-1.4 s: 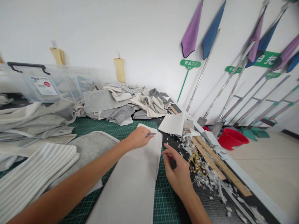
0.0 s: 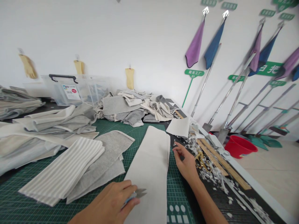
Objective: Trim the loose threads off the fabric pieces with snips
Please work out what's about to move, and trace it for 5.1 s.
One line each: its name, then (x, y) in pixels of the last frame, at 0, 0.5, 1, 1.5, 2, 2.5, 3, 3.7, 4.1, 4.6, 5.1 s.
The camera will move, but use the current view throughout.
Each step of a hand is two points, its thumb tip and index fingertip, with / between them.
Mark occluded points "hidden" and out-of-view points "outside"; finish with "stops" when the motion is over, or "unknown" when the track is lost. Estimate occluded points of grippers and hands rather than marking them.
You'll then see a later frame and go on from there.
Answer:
small thread snips: (135, 195) (129, 204) (129, 197) (131, 185) (133, 159) (145, 138) (154, 131) (158, 145) (147, 178) (128, 196) (130, 162)
left hand: (136, 202)/(140, 192) (129, 212)/(132, 206) (126, 205)/(132, 196) (130, 189)/(133, 185) (137, 160)/(137, 161) (148, 138)/(145, 139) (156, 132)/(153, 133) (162, 147)/(158, 148) (148, 181)/(148, 179) (126, 204)/(132, 194) (132, 165)/(132, 164)

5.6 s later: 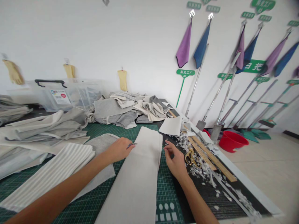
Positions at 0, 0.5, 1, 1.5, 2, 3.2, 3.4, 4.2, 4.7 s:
small thread snips: (131, 145) (143, 134) (150, 142) (138, 189) hidden (139, 139) (144, 136) (139, 189) (114, 187)
left hand: (135, 145)/(132, 147) (145, 134)/(142, 136) (153, 143)/(149, 146) (137, 193)/(137, 196) unknown

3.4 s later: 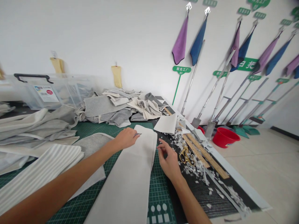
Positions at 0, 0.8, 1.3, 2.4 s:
small thread snips: (137, 135) (129, 193) (103, 191) (144, 139)
left hand: (139, 135)/(136, 137) (127, 196)/(128, 199) (99, 197)/(106, 194) (147, 141)/(141, 142)

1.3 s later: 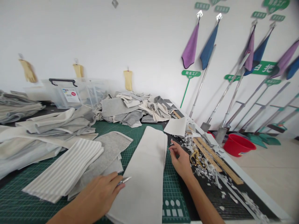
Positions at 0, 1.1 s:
small thread snips: (123, 181) (157, 140)
left hand: (122, 186)/(125, 184) (159, 141)/(154, 142)

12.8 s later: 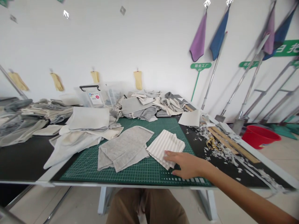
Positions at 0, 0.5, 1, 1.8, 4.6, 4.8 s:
small thread snips: hidden hidden (136, 175) (161, 142) hidden (166, 160)
right hand: (175, 171)/(164, 158) (168, 167)/(167, 156) unknown

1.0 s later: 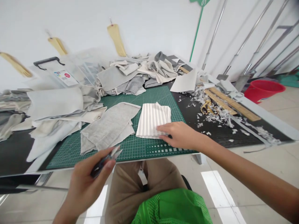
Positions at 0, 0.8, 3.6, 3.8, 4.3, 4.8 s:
small thread snips: (107, 161) (145, 117) hidden (152, 135) (145, 105) (140, 110)
left hand: (115, 159)/(115, 149) (149, 116)/(152, 116) unknown

